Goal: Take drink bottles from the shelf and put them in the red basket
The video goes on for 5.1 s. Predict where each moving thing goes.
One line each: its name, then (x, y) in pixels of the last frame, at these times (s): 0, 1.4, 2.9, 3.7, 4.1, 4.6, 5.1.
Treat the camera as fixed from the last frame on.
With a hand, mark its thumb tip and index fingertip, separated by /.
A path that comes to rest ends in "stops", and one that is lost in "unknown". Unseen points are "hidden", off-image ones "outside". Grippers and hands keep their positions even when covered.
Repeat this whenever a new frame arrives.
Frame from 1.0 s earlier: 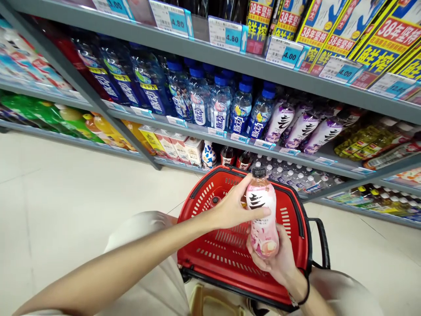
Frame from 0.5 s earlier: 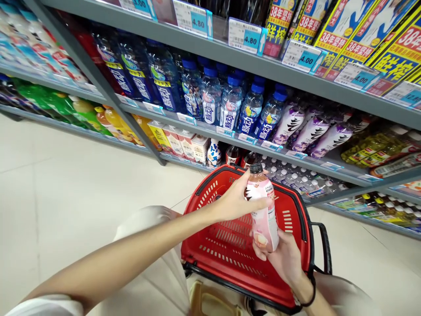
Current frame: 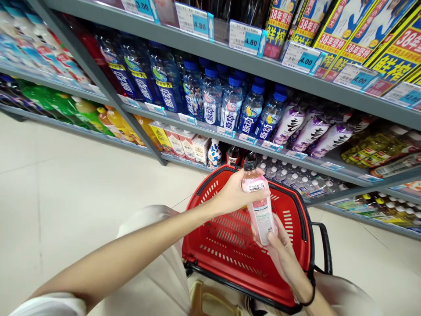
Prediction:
pink-label drink bottle: (259, 204) (256, 204) (256, 204) (250, 212) (248, 213) (249, 218) (249, 218)
left hand: (269, 195)/(263, 176) (265, 181)/(264, 177) (263, 187)/(262, 181) (249, 167)/(261, 182) (233, 153)/(258, 177) stops

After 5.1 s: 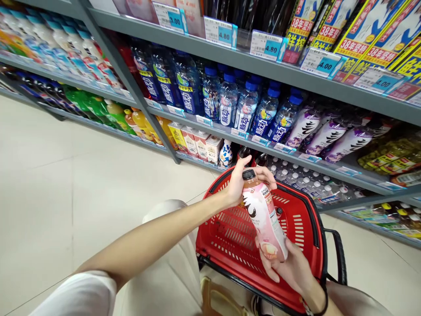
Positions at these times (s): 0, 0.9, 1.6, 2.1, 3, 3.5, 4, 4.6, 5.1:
pink-label drink bottle: (264, 216) (259, 222) (265, 219) (265, 214) (263, 214) (259, 213) (259, 212) stops
left hand: (252, 154)/(274, 179) (252, 155)/(274, 181) (253, 156)/(270, 183) (250, 153)/(269, 182) (249, 153)/(268, 179) (247, 152)/(269, 177) (247, 151)/(267, 177) (246, 150)/(266, 176) (245, 149)/(266, 174)
right hand: (282, 238)/(263, 239) (277, 260)/(259, 234) (277, 259)/(262, 241) (286, 251)/(270, 241) (283, 248)/(269, 236) (281, 241)/(269, 222) (275, 251)/(268, 228) (282, 231)/(264, 228) (275, 245)/(270, 223)

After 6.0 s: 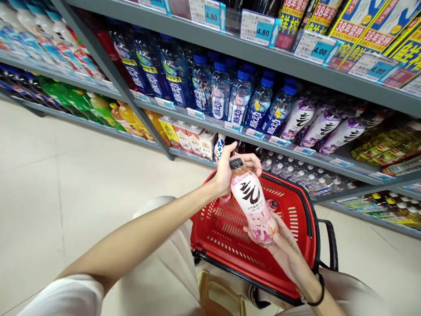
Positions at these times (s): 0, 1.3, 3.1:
pink-label drink bottle: (252, 202) (255, 203) (245, 207)
left hand: (237, 141)/(258, 167) (239, 144)/(261, 169) (247, 217)/(246, 213)
right hand: (275, 234)/(268, 210) (258, 244)/(264, 217) (269, 243)/(269, 233)

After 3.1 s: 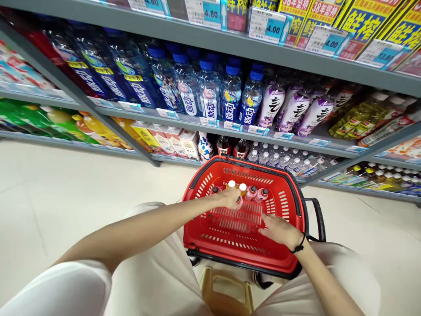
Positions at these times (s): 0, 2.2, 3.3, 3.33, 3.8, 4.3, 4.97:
pink-label drink bottle: (238, 200) (263, 209) (266, 209) (265, 208) (265, 208) (265, 208) hidden
pink-label drink bottle: (216, 191) (226, 193) (258, 206) (257, 206) (252, 205) (252, 205) hidden
purple-label drink bottle: (316, 114) (316, 114) (316, 114) (316, 114) (316, 115) (359, 113) (266, 206)
left hand: (238, 209)/(237, 205) (231, 199)/(227, 194) (262, 208)/(258, 203) (261, 209)/(256, 204) (228, 216)/(225, 216) (240, 211)/(236, 211) (267, 191)/(268, 188)
right hand: (262, 230)/(261, 220) (272, 211)/(275, 209) (277, 199)/(276, 195) (280, 194)/(278, 190) (308, 126)/(322, 117) (340, 113)/(347, 114) (281, 187)/(247, 201)

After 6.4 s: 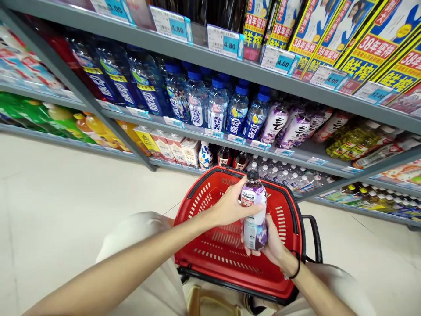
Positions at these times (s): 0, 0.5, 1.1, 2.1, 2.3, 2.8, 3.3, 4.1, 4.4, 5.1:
purple-label drink bottle: (254, 212) (245, 206) (245, 206) (238, 210) (238, 208) (240, 207) (235, 206) (232, 206) (233, 207) (232, 213)
left hand: (263, 207)/(257, 182) (257, 192)/(252, 174) (257, 191)/(250, 176) (228, 161)/(245, 173) (226, 159)/(242, 173) (227, 159)/(242, 175) (220, 156)/(237, 171) (216, 155)/(235, 173) (218, 155)/(237, 175) (222, 157)/(237, 179)
right hand: (262, 210)/(240, 226) (255, 229)/(244, 219) (251, 235)/(247, 220) unknown

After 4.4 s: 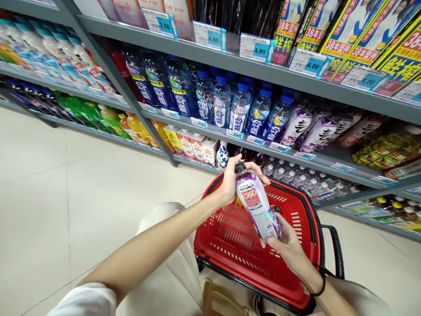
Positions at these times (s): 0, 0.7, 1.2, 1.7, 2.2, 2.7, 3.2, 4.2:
purple-label drink bottle: (257, 204) (256, 209) (254, 209) (257, 207) (260, 218) (259, 227) (262, 225) (267, 222)
left hand: (243, 154)/(260, 174) (248, 156)/(260, 178) (247, 156)/(263, 180) (249, 158)/(264, 183) (268, 211)/(265, 206) (261, 228)/(257, 224) unknown
right hand: (267, 237)/(269, 214) (271, 233)/(261, 219) unknown

